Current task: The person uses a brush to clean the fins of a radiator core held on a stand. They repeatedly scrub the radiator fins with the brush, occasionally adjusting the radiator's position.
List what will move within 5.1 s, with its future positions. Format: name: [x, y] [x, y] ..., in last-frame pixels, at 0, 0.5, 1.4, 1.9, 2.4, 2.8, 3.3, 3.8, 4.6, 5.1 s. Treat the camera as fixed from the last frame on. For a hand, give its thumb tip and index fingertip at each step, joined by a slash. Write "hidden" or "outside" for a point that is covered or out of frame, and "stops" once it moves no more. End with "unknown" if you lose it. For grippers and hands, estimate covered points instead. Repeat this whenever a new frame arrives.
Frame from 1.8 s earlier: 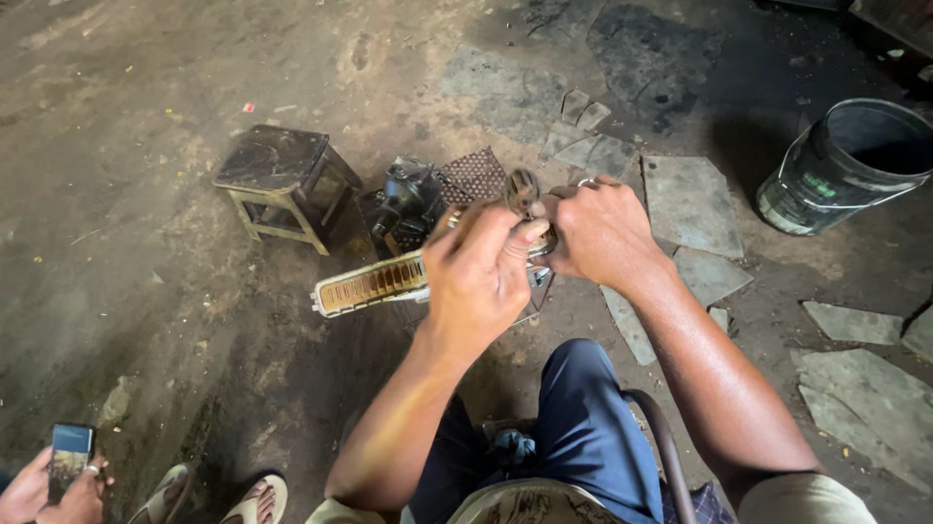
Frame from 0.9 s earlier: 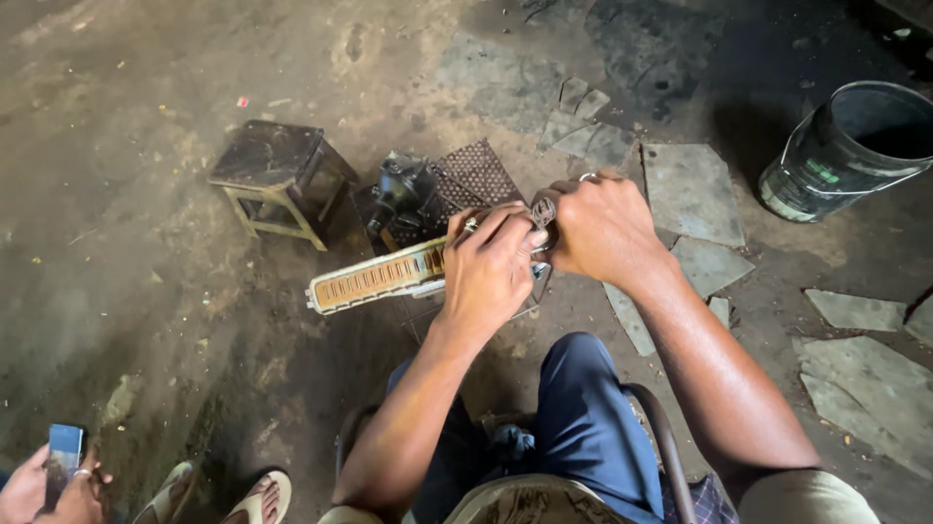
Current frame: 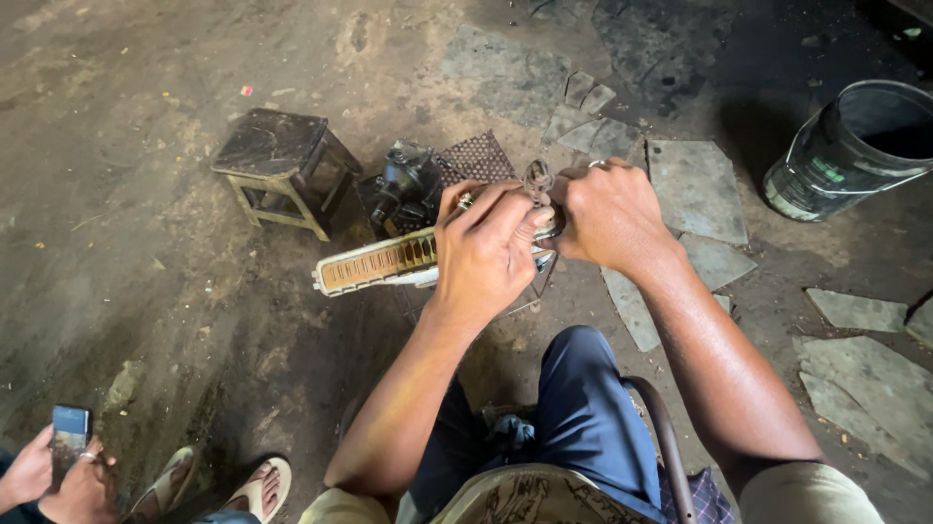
radiator core: [469, 245] [472, 242] [472, 248] [474, 248] [475, 243] [489, 231] [489, 228] [490, 228] stops
thin cleaning rod with orange handle: [538, 180] [542, 194] [539, 187] [533, 157] [556, 191] [566, 173] [574, 131] [577, 178] [581, 181] [684, 84]
left hand: [539, 211]/[532, 207] [538, 217]/[538, 208] [533, 216]/[536, 209] [538, 205]/[530, 194] [539, 254]/[528, 191] [548, 240]/[533, 195] [549, 240]/[539, 191] [550, 240]/[536, 194] [554, 242]/[538, 197] [555, 243]/[549, 187]
right hand: [562, 234]/[572, 211] [560, 235]/[567, 208] [546, 234]/[568, 205] [562, 240]/[562, 208] [552, 244]/[571, 212] [543, 195]/[537, 184] [545, 147]/[543, 145] [556, 186]/[552, 182] [556, 192]/[555, 187] [657, 96]/[644, 89]

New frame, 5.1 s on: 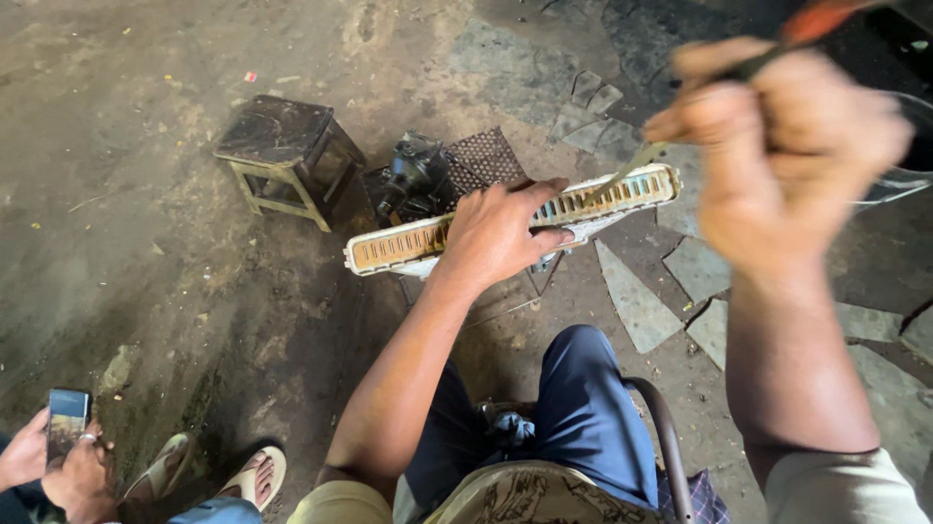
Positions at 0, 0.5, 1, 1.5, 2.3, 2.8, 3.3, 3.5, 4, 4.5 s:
thin cleaning rod with orange handle: [722, 82] [608, 176] [678, 86] [601, 167] [619, 151] [633, 125] [627, 116] [612, 158] [720, 104] [712, 97]
right hand: [695, 92]/[679, 86] [585, 185]/[581, 178] [658, 90]/[649, 85] [582, 182]/[583, 182] [588, 159]/[586, 152] [602, 132]/[593, 129] [596, 131]/[595, 129] [586, 172]/[587, 170] [695, 117]/[674, 108] [587, 205]/[584, 177]

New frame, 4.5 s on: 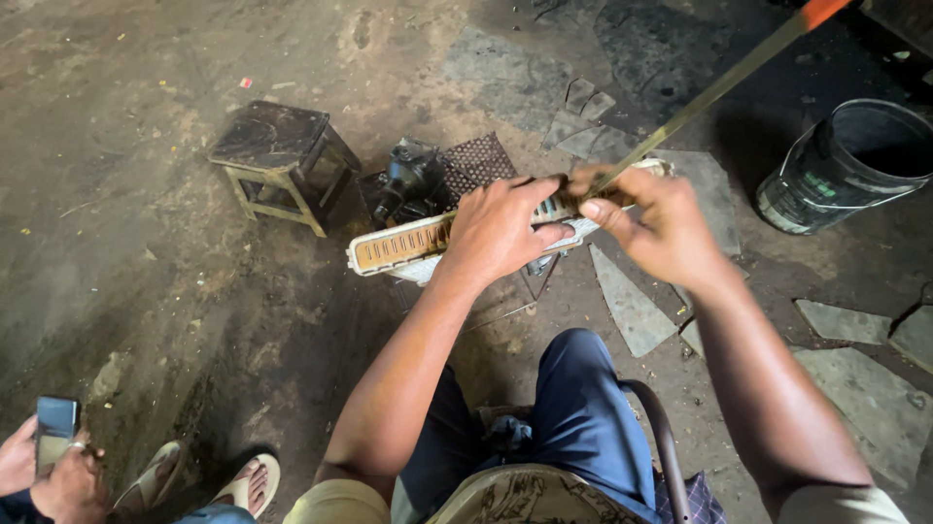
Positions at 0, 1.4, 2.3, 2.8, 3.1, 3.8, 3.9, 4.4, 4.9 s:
thin cleaning rod with orange handle: [703, 99] [741, 91] [719, 100] [708, 103] [700, 98] [654, 116] [684, 100] [657, 105] [686, 101]
right hand: [582, 205]/[579, 177] [779, 67]/[748, 86] [723, 89]/[716, 94] [596, 184]/[588, 180] [600, 182]/[596, 162] [588, 185]/[584, 177] [594, 166]/[588, 163] [595, 158]/[596, 152] [611, 155]/[603, 153]

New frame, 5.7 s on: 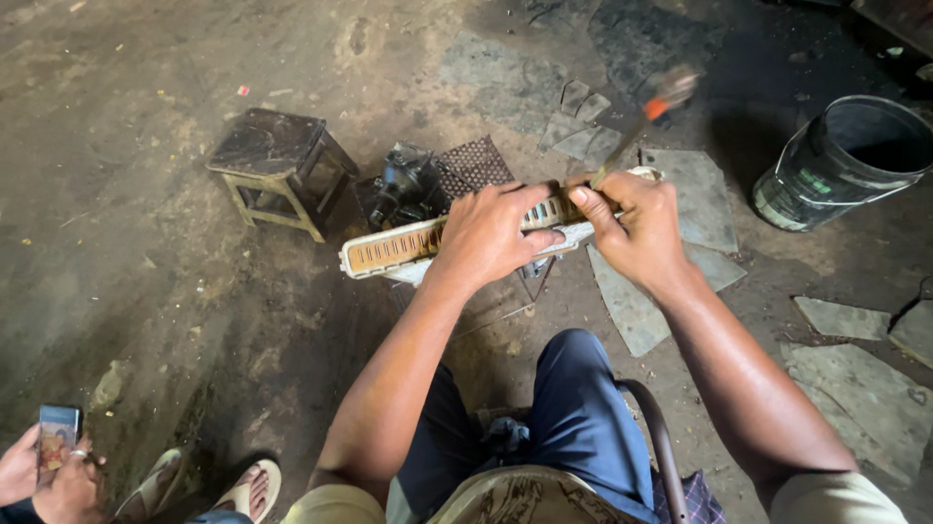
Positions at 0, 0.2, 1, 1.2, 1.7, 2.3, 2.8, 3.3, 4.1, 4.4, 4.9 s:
thin cleaning rod with orange handle: [636, 131] [646, 138] [670, 107] [658, 104] [634, 147] [631, 144] [633, 153] [648, 122] [681, 103] [695, 115] [627, 158]
right hand: [574, 192]/[574, 183] [613, 162]/[604, 144] [698, 68]/[675, 84] [619, 114]/[615, 130] [608, 152]/[598, 161] [606, 151]/[599, 164] [604, 159]/[593, 176] [620, 126]/[611, 149] [657, 108]/[642, 127] [704, 90]/[681, 109] [601, 157]/[594, 172]

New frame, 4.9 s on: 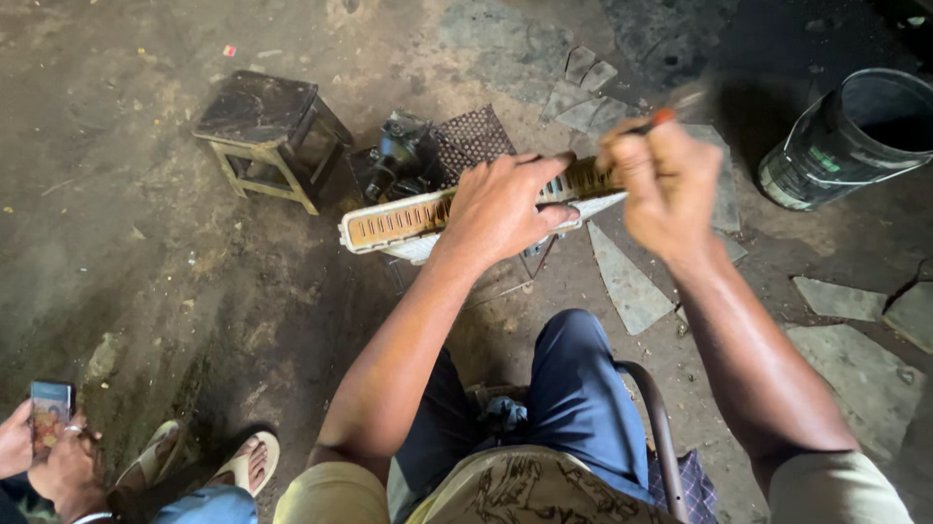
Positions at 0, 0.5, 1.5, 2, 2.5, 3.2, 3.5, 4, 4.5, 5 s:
thin cleaning rod with orange handle: [644, 128] [640, 131] [711, 99] [710, 70] [785, 98] [786, 106] [789, 106] [790, 106] [752, 77] [736, 68]
right hand: [617, 127]/[607, 143] [611, 131]/[604, 149] [587, 185]/[590, 169] outside [851, 32]/[807, 54] [836, 84]/[798, 92] [831, 83]/[797, 98] [827, 92]/[790, 99] [683, 111]/[663, 131] [677, 135]/[666, 102]

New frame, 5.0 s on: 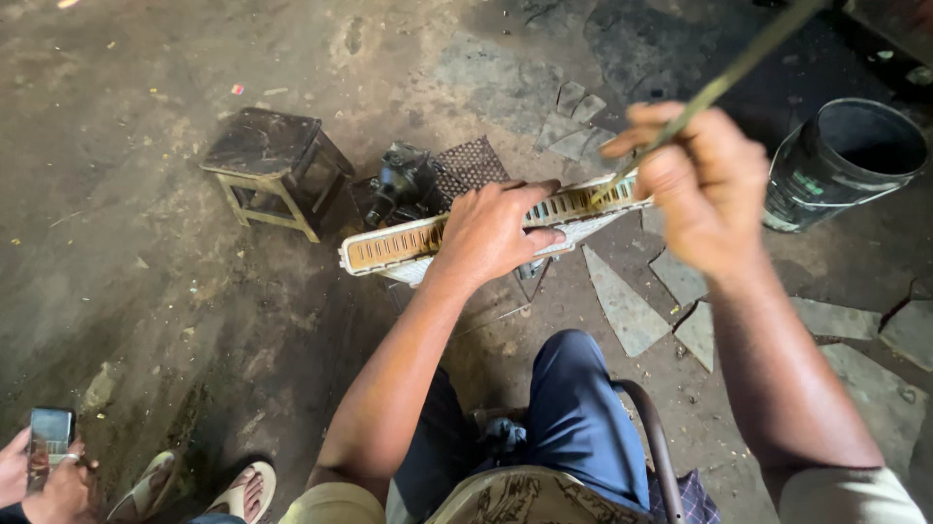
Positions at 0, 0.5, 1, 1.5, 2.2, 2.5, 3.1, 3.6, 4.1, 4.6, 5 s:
thin cleaning rod with orange handle: [703, 99] [643, 133] [577, 129] [588, 90] [579, 133] [596, 164] [579, 79] [587, 157] [587, 86] [592, 171] [572, 99]
left hand: [561, 241]/[556, 186] [556, 237]/[549, 185] [544, 223]/[547, 150] [590, 151]/[581, 126] [593, 171]/[586, 165] [592, 191]/[580, 186] [589, 129]/[581, 120] [581, 191]/[567, 184] [600, 131]/[583, 129] [570, 204]/[578, 187] [588, 135]/[582, 135]
right hand: [653, 159]/[643, 130] [593, 203]/[591, 186] [556, 237]/[569, 194] [556, 240]/[576, 200] [556, 242]/[573, 203] [565, 237]/[568, 205] [555, 245]/[571, 201] [560, 239]/[588, 203] [559, 242]/[571, 192] [558, 241]/[583, 201] [558, 243]/[573, 197]

